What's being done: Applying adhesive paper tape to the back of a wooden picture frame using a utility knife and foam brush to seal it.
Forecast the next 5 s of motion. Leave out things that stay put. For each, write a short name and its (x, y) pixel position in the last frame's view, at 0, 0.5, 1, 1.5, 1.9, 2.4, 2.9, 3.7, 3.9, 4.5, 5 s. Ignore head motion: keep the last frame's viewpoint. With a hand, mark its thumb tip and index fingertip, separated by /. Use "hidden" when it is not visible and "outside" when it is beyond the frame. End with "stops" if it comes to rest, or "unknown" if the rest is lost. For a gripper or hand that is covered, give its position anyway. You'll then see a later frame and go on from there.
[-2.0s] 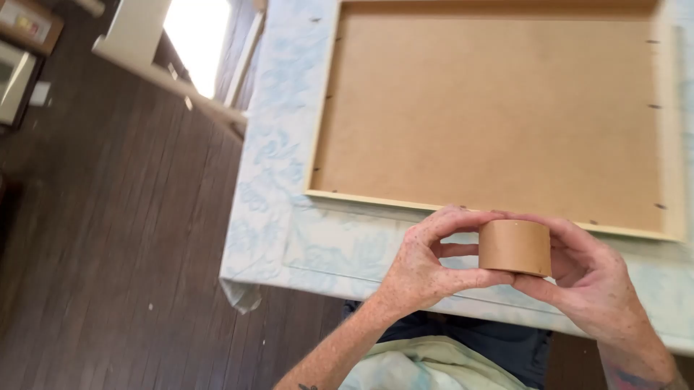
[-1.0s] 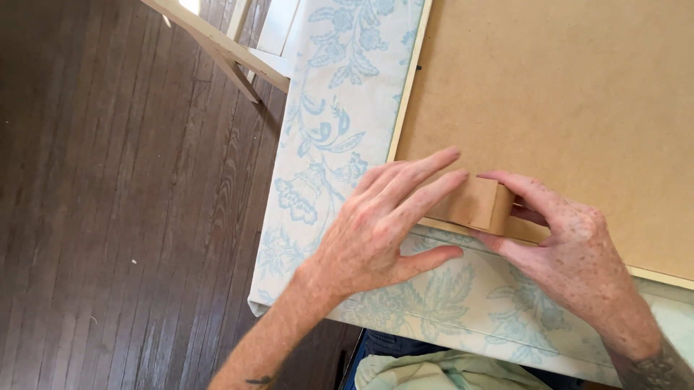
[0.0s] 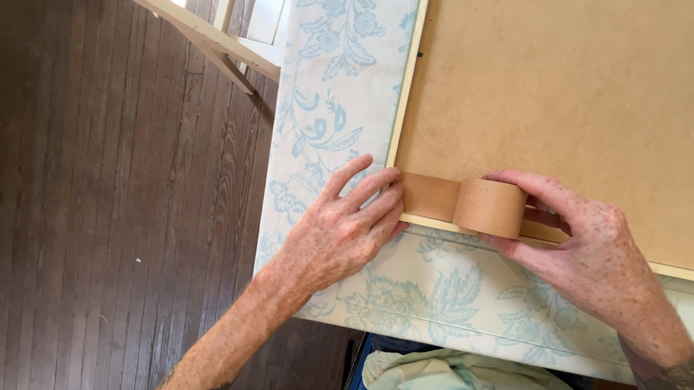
roll of brown paper tape: (490, 208) (492, 209) (490, 211) (489, 212) (508, 211) outside outside outside outside outside outside
strip of brown paper tape: hidden hidden hidden hidden hidden (561, 234) (621, 243) (596, 239) (597, 241) (593, 240) (592, 238)
left hand: (405, 214)/(398, 199) (406, 215)/(398, 202) (404, 214)/(395, 202) (404, 213)/(391, 209) (408, 213)/(400, 202) (393, 227)/(410, 212) (354, 215)/(373, 203) (350, 215)/(364, 200) stops
right hand: (493, 244)/(493, 182) (495, 244)/(494, 183) (496, 244)/(494, 184) (495, 245)/(496, 183) (493, 245)/(501, 180) outside outside outside outside outside outside

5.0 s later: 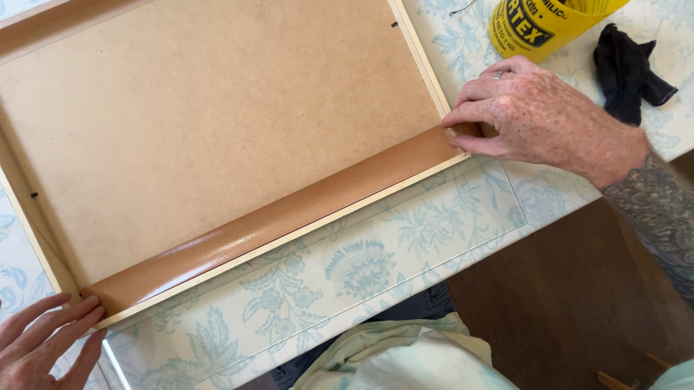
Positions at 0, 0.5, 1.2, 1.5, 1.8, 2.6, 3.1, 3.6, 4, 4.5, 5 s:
roll of brown paper tape: (488, 128) (488, 134) (498, 130) (521, 103) (520, 97) (579, 116) stops
strip of brown paper tape: (273, 220) (276, 222) (333, 189) (458, 123) (449, 136) (550, 246) (559, 220) (541, 220) (542, 218) (535, 218) (536, 219)
left hand: (101, 323)/(99, 307) (101, 330)/(98, 307) (215, 240)/(227, 216) (441, 133)/(432, 111) (445, 136)/(442, 124) (540, 201)/(532, 182) (551, 147)/(543, 119) (532, 131)/(520, 116) (535, 128)/(516, 116) (526, 126)/(507, 112) (528, 134)/(510, 120)
right hand: (453, 141)/(444, 125) (457, 148)/(454, 137) (463, 145)/(456, 132) (481, 124)/(506, 69) (499, 103)/(509, 64) (553, 211)/(562, 169) (558, 140)/(559, 121) (553, 132)/(553, 118) (567, 127)/(557, 114) (556, 134)/(563, 121) (563, 134)/(557, 130)

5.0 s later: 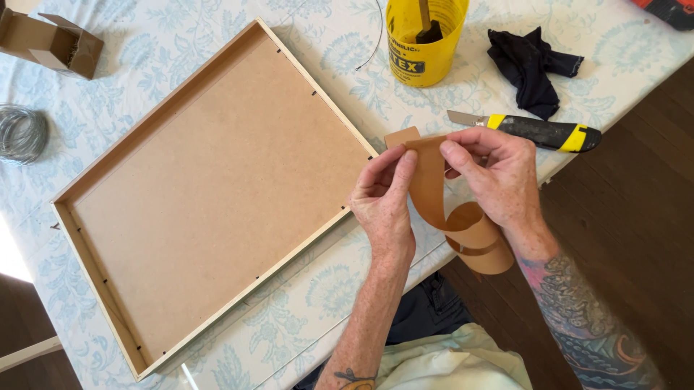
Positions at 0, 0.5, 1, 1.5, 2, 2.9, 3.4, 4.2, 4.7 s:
strip of brown paper tape: (450, 220) (458, 222) (450, 223) (442, 213) (449, 213) (439, 210) (442, 213) (434, 215) (429, 220)
black and yellow utility knife: (529, 131) (529, 131) (529, 131) (529, 131) (529, 131) (529, 131) (529, 131) (529, 131) (515, 130)
left hand: (413, 155)/(400, 147) (426, 160)/(405, 149) (412, 159)/(398, 152) (401, 156)/(404, 150) (425, 154)/(428, 155) (424, 168)/(425, 166) (417, 175)/(418, 172) (424, 191)/(425, 184) (404, 186)/(401, 164)
right hand: (446, 145)/(444, 142) (420, 145)/(422, 145) (449, 156)/(443, 142) (435, 157)/(436, 151) (434, 157)/(433, 151) (431, 161)/(430, 161) (433, 170)/(432, 167) (427, 180)/(422, 179) (524, 154)/(527, 112)

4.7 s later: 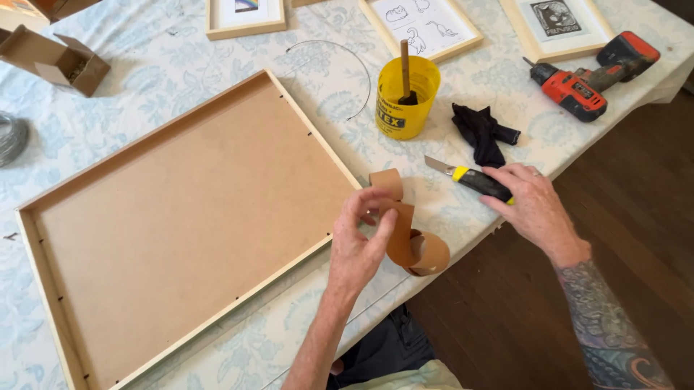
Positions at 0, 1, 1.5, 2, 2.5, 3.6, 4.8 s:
strip of brown paper tape: (410, 245) (413, 233) (414, 228) (420, 228) (417, 232) (421, 235) (408, 241)
black and yellow utility knife: (475, 181) (489, 200) (483, 199) (467, 191) (462, 186) (471, 194) (465, 192)
left hand: (390, 214)/(388, 195) (389, 199)/(390, 191) (393, 194)/(391, 184) (411, 205)/(404, 185) (407, 204)/(401, 186) (415, 207)/(409, 183) (395, 250)/(384, 220)
right hand: (482, 201)/(483, 168) (511, 211)/(505, 186) (502, 203)/(494, 184) (482, 199)/(476, 176) (478, 194)/(471, 170) (489, 211)/(485, 176) (459, 218)/(454, 205)

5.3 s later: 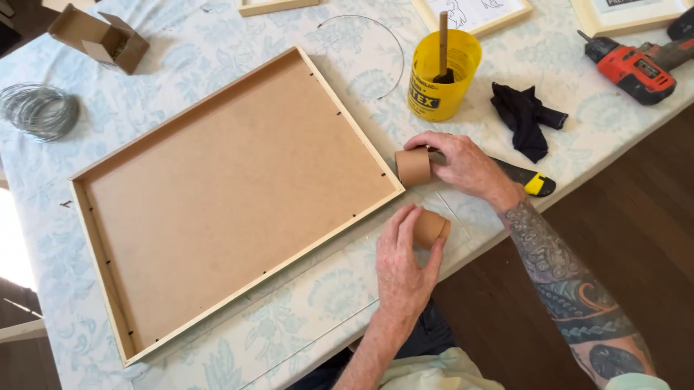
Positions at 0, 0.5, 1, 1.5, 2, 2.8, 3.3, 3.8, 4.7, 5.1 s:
roll of brown paper tape: (413, 166) (379, 123) (375, 118) stops
strip of brown paper tape: (429, 229) (408, 238) (361, 220) (369, 221) (381, 237) (356, 245) (373, 284) (407, 244) (290, 227) (390, 255)
left hand: (439, 241)/(420, 206) (408, 260)/(377, 226) (356, 247)/(298, 215) (360, 266)/(304, 215) (321, 256)/(310, 223) (280, 251)/(302, 220) (314, 232)/(318, 222) (261, 219)/(260, 213) outside (271, 378)/(275, 359)
right hand: (427, 165)/(404, 147) (398, 103)/(383, 96) (360, 228)/(340, 199) (360, 219)/(344, 187) (355, 212)/(364, 195) (347, 237)/(336, 223) (330, 258)/(330, 241) (397, 310)/(406, 280) (414, 125)/(404, 114) (304, 176)/(295, 158)

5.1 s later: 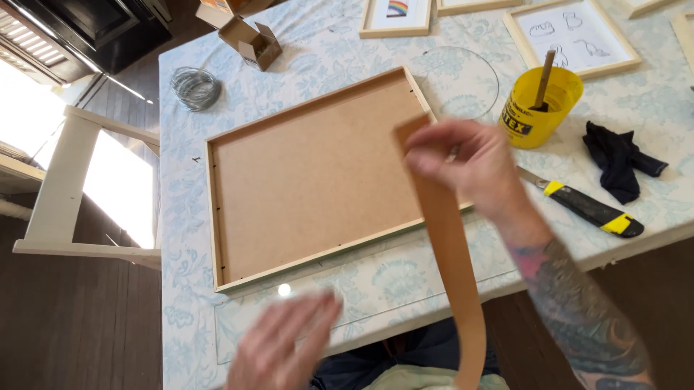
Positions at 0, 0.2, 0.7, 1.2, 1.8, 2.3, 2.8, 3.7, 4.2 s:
strip of brown paper tape: (453, 260) (428, 265) (416, 231) (377, 246) (370, 300) (390, 302) (390, 302) (390, 302) (384, 280)
black foam brush with wooden handle: (543, 83) (543, 83) (543, 83) (543, 83) (543, 83) (543, 83) (542, 77) (567, 217) (423, 275)
left hand: (337, 328)/(345, 311) (354, 203)/(370, 188) (317, 196)/(322, 186) (207, 251)/(204, 241) (203, 331)/(216, 313) (507, 176)/(459, 108) (533, 139)/(519, 79) (336, 231)/(334, 225) (266, 325)/(259, 319)
right hand: (412, 158)/(410, 141) (370, 219)/(367, 203) (406, 253)/(413, 230) (496, 254)/(492, 234) (462, 252)/(456, 241) (541, 77)/(549, 73) (539, 79)/(560, 79) (552, 217)/(551, 198) (451, 258)/(442, 258)

